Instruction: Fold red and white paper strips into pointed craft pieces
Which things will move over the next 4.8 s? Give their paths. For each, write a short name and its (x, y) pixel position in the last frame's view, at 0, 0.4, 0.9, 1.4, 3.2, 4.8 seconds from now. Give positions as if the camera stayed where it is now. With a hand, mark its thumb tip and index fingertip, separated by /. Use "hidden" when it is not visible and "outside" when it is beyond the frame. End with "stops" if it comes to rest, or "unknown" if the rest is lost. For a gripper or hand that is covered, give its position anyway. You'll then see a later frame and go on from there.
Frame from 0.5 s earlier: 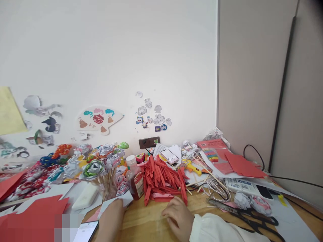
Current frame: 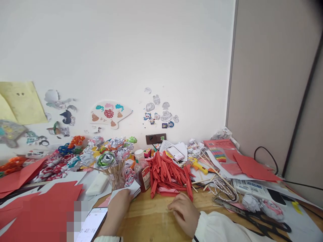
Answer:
right hand: (176, 211)/(169, 210) (175, 210)/(169, 210) (176, 211)/(169, 212) (175, 215)/(167, 214) (170, 212)/(169, 216) (178, 214)/(172, 218)

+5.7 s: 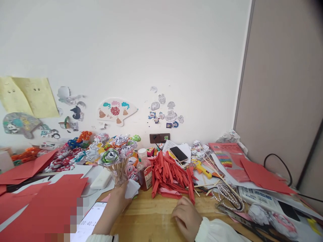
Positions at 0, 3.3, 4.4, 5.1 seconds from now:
white paper strip: hidden (161, 190) (176, 203) (176, 209)
small stack of white paper strips: (131, 190) (162, 202) stops
left hand: (128, 198)/(129, 180) (156, 189)/(157, 189) (179, 205)/(181, 199) (179, 207)/(180, 209)
right hand: (179, 217)/(172, 221) (178, 204)/(174, 202) (176, 197)/(178, 208) (179, 192)/(180, 195)

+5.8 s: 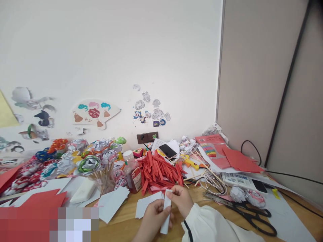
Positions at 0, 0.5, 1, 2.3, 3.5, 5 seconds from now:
white paper strip: (167, 211) (168, 204) (165, 197) (164, 208) (162, 219) (161, 223)
left hand: (172, 204)/(169, 211) (172, 212)/(169, 218) (168, 206)/(164, 211) (167, 201)/(167, 207) (166, 201)/(163, 210) (162, 200)/(160, 209)
right hand: (167, 192)/(171, 198) (171, 187)/(174, 193) (165, 197)/(169, 200) (169, 191)/(166, 196) (166, 198)/(166, 200) (165, 200)/(170, 209)

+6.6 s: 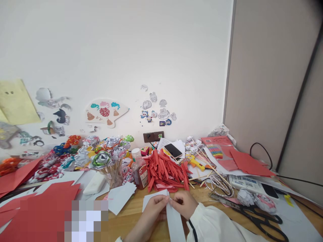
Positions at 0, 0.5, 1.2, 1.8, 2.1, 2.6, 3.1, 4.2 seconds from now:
white paper strip: (175, 222) (177, 220) (175, 218) (176, 218) (176, 220) (176, 222) (175, 223) (168, 223)
left hand: (170, 196)/(171, 204) (167, 193)/(171, 200) (168, 195)/(169, 200) (168, 197)/(169, 202) (169, 199)/(168, 202) (170, 202)/(168, 205) (170, 200)/(167, 208) (169, 197)/(164, 207)
right hand: (171, 201)/(177, 209) (171, 198)/(173, 205) (172, 197)/(173, 204) (172, 198)/(173, 204) (172, 198)/(172, 205) (172, 200)/(171, 206) (170, 203)/(172, 207) (168, 202)/(174, 210)

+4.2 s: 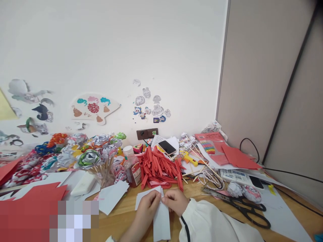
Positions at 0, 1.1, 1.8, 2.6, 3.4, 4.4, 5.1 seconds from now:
white paper strip: (161, 220) (161, 213) (160, 193) (159, 197) (160, 199) (159, 204) (159, 205)
left hand: (163, 194)/(158, 204) (160, 192)/(159, 199) (155, 188)/(151, 193) (162, 192)/(163, 196) (165, 194)/(164, 198) (164, 194)/(163, 202) (164, 195)/(163, 203)
right hand: (161, 199)/(167, 206) (163, 197)/(165, 202) (167, 188)/(168, 191) (168, 184)/(165, 189) (168, 191)/(163, 190) (165, 194)/(166, 196) (165, 192)/(163, 194)

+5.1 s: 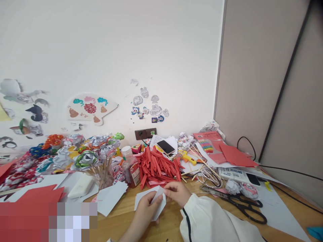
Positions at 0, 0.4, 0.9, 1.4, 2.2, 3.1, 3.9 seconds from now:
white paper strip: (158, 205) (158, 207) (158, 209) (158, 218) (160, 183) stops
left hand: (163, 195)/(162, 203) (164, 196)/(161, 204) (164, 196)/(160, 204) (164, 196)/(163, 203) (154, 187)/(153, 193) (160, 191)/(160, 200) (163, 193)/(162, 202)
right hand: (164, 192)/(162, 194) (163, 194)/(164, 195) (164, 196)/(165, 198) (163, 203)/(170, 206) (171, 179)/(169, 180) (163, 194)/(162, 193) (164, 191)/(164, 192)

